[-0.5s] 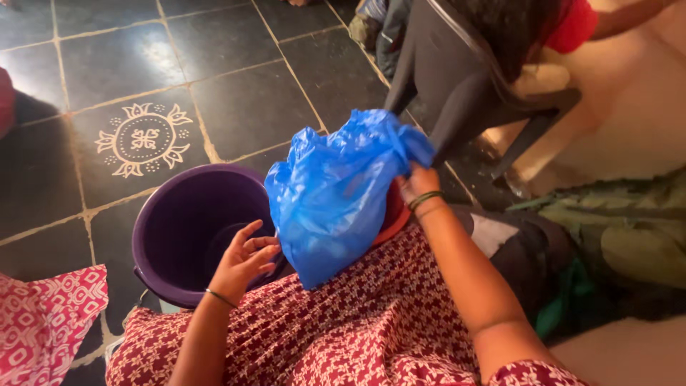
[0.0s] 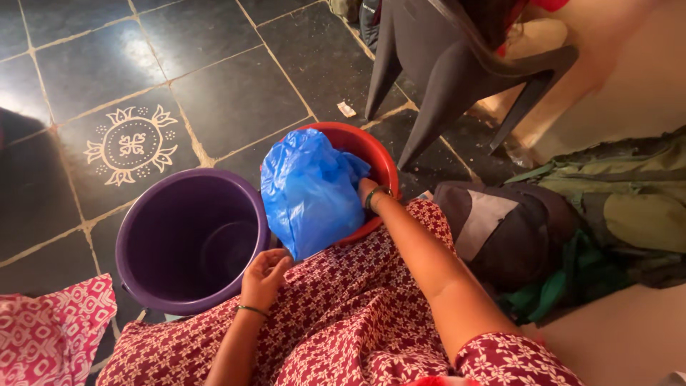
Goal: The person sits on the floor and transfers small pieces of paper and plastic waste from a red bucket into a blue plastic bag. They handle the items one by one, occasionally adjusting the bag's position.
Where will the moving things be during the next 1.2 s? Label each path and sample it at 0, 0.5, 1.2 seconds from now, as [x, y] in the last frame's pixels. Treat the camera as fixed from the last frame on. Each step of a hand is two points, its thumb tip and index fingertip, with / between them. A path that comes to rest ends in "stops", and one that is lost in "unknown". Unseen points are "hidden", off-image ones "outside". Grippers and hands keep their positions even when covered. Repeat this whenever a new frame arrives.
blue plastic bag: [311, 193] [323, 181] [323, 184]
left hand: [288, 261]/[282, 250] [318, 265]/[323, 228] [320, 260]/[324, 240]
right hand: [350, 192]/[358, 192] [326, 222]/[340, 194] [354, 143]/[355, 137]

